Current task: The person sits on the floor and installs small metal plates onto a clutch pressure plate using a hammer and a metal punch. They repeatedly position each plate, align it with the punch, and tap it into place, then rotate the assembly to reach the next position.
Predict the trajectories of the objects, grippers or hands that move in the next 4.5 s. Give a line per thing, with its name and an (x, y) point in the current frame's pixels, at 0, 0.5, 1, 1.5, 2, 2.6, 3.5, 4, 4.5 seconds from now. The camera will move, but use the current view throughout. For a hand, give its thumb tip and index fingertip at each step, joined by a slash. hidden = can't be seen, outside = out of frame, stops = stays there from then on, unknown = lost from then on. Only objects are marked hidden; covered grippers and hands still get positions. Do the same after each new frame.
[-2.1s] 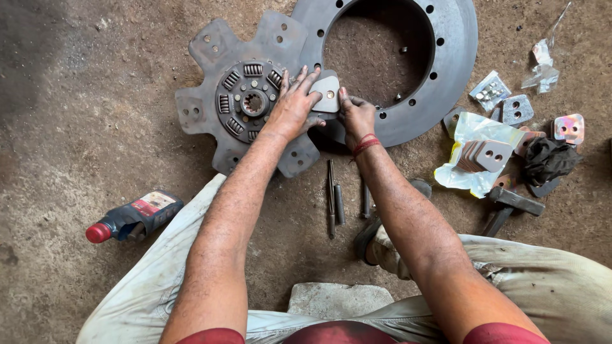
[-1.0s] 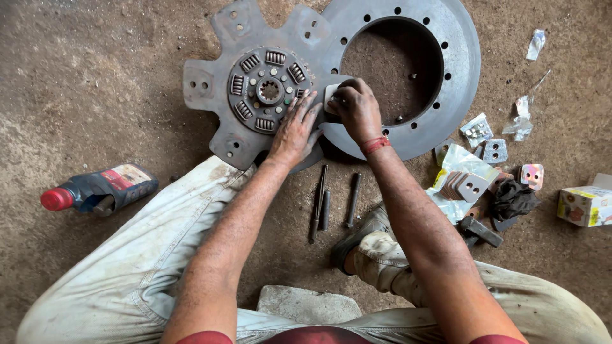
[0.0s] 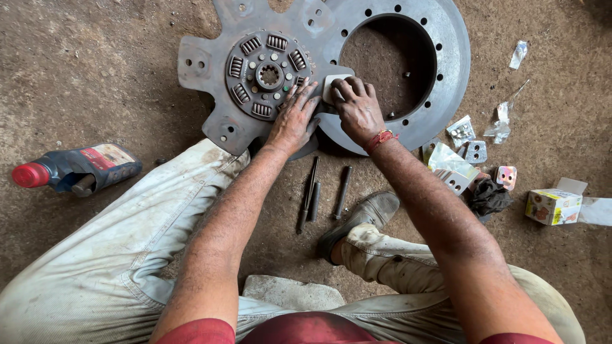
six-armed clutch disc: (269, 75) (273, 88) (274, 87) (276, 85) (275, 87) (275, 88) (274, 93) stops
small two-hole metal plate: (333, 87) (333, 103) (339, 102) (345, 101) (345, 95) (347, 97) (349, 107) stops
long flat-headed steel punch: (342, 193) (342, 193) (342, 193) (342, 193) (342, 193) (342, 193) (334, 173) (335, 205) (310, 139)
left hand: (316, 118)/(319, 95) (318, 131)/(319, 109) (268, 91)/(262, 71) (207, 80)/(187, 64) (203, 88)/(191, 75) (202, 94)/(189, 76) (336, 202)/(338, 201) (335, 207)/(340, 203) (309, 119)/(312, 125)
right hand: (347, 108)/(335, 93) (345, 112)/(331, 106) (340, 120)/(358, 91) (344, 124)/(353, 107) (346, 118)/(353, 100) (344, 119)/(354, 94) (475, 197)/(481, 196) (417, 276)/(420, 277) (472, 275)/(468, 278)

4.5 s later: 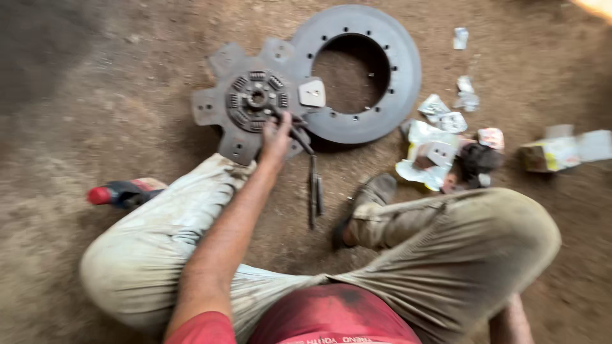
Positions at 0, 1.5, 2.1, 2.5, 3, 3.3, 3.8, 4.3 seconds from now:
hammer: hidden (495, 202) (471, 116) (404, 132) (396, 106) (391, 91) (383, 66) (357, 67)
long flat-headed steel punch: (295, 135) (299, 173) (307, 72) (314, 69) (321, 75) (321, 71) (318, 73) (311, 70)
left hand: (286, 112)/(291, 118) (301, 140)/(304, 145) (324, 65)/(318, 65) (328, 72)/(323, 69) (329, 83)/(328, 74) (326, 82)/(328, 73) (332, 76)/(327, 73) (333, 78)/(322, 71)
right hand: (475, 226)/(473, 232) (511, 280)/(499, 300) (431, 186)/(433, 189) (394, 185)/(396, 187) (496, 156)/(500, 141) unknown

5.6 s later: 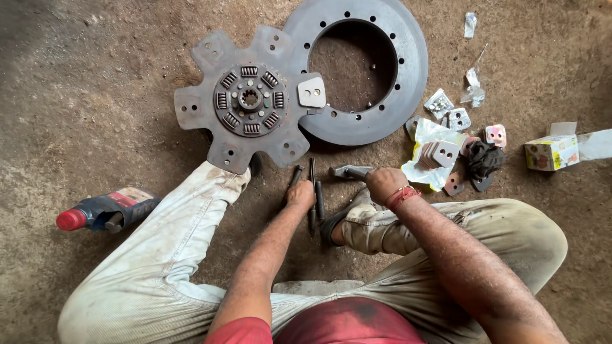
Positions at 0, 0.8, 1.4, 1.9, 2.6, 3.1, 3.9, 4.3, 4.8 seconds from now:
hammer: (361, 174) (355, 175) (356, 174) (356, 174) (353, 174) (353, 173) (398, 132) (385, 113) (368, 86)
short thick steel punch: (319, 200) (319, 200) (319, 190) (336, 166) (318, 76) (318, 84) (319, 82) (325, 80) (319, 84)
left hand: (313, 194)/(310, 191) (318, 204)/(309, 199) (321, 217)/(322, 212) (339, 168)/(335, 161) (324, 81)/(322, 70) (320, 91)/(323, 71) (318, 88)/(325, 66) (321, 91)/(330, 65) (321, 83)/(323, 67)
right hand: (377, 184)/(376, 185) (377, 190)/(379, 191) (373, 186)/(373, 187) (371, 186)/(370, 186) (369, 186)/(371, 188) (369, 187)/(373, 188) (399, 182)/(402, 182) (559, 205)/(566, 177) (374, 136)/(376, 129)

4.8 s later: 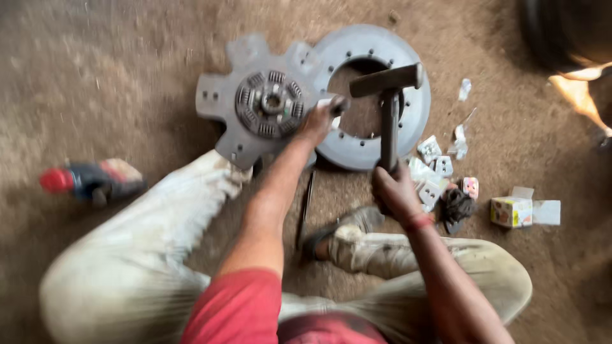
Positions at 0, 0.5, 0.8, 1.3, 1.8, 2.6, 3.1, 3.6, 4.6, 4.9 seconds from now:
hammer: (389, 119) (491, 118) (468, 137) (460, 133) (515, 111) (457, 96) (523, 128) (404, 111) (361, 115) (366, 117)
short thick steel punch: (338, 107) (341, 92) (337, 94) (336, 109) (340, 108) (335, 104) (340, 109) (337, 106) (331, 206) (328, 205)
left hand: (336, 106)/(341, 93) (349, 98)/(344, 85) (346, 103)/(341, 91) (328, 117)/(339, 95) (332, 113)/(343, 98) (336, 109)/(338, 96) (331, 113)/(345, 90) (330, 108)/(340, 95) (329, 212)/(331, 202) (325, 214)/(323, 208)
right hand: (385, 164)/(388, 158) (421, 183)/(427, 178) (418, 182)/(422, 170) (420, 184)/(419, 167) (435, 135)/(444, 109) (407, 152)/(412, 143) (429, 150)/(433, 144) (381, 161)/(382, 153) (351, 132)/(349, 145) (360, 132)/(355, 146)

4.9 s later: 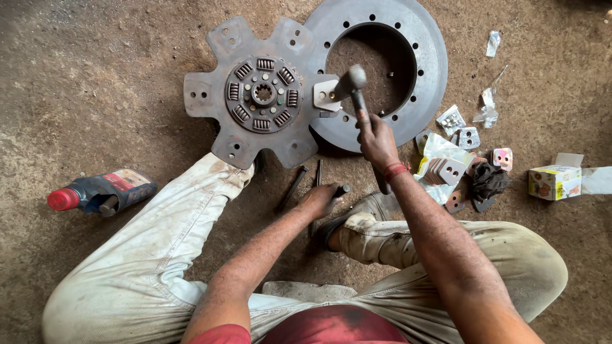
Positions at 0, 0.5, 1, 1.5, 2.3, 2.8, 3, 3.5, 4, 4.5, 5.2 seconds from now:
six-armed clutch disc: (263, 94) (263, 94) (263, 94) (261, 96) (292, 125) (279, 100) stops
small two-hole metal plate: (326, 96) (326, 96) (326, 96) (324, 88) (365, 114) (346, 91) (344, 90) (336, 91) stops
hammer: (359, 101) (404, 128) (400, 116) stops
short thick steel punch: (339, 191) (347, 205) (343, 199) stops
left hand: (338, 201)/(335, 194) (333, 208)/(336, 203) (326, 162)/(326, 158) (223, 68)/(212, 74) (216, 105)/(227, 116) (202, 90)/(202, 90) (199, 95)/(195, 94) (191, 91)/(195, 93) (195, 96)/(196, 93) (190, 100)/(191, 95) (195, 101)/(193, 94)
right hand: (363, 112)/(360, 128) (393, 141)/(403, 146) (344, 135)/(347, 111) (334, 104)/(321, 95) (356, 106)/(355, 120) (341, 83)/(341, 98) (339, 81)/(340, 96) (339, 73)/(341, 91) (350, 63)/(345, 94) (347, 66)/(342, 95) (345, 68)/(343, 92)

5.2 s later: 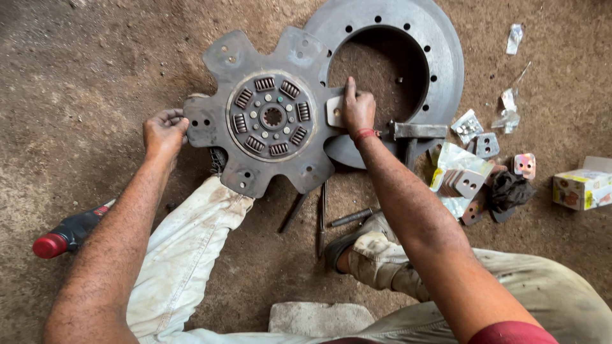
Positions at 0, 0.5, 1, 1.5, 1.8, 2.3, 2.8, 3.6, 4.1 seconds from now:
hammer: (413, 143) (413, 143) (415, 166) (418, 175) (418, 167) (420, 168) (460, 197) (561, 246) hidden
long flat-headed steel punch: (292, 213) (292, 213) (292, 213) (292, 213) (292, 213) (296, 207) (348, 211) (354, 116) (347, 108)
left hand: (187, 120)/(185, 113) (191, 120)/(183, 109) (329, 228)/(330, 225) (301, 205)/(303, 203) (350, 213)/(356, 200) (310, 194)/(311, 194) (349, 190)/(341, 179) (354, 94)/(349, 81) (348, 97)/(357, 78)
right hand: (348, 77)/(346, 101) (351, 74)/(347, 97) (412, 148)/(425, 155) (388, 173)/(408, 166) (391, 170)/(406, 162) (386, 169)/(397, 169) (410, 150)/(416, 153) (438, 193)/(442, 188) outside

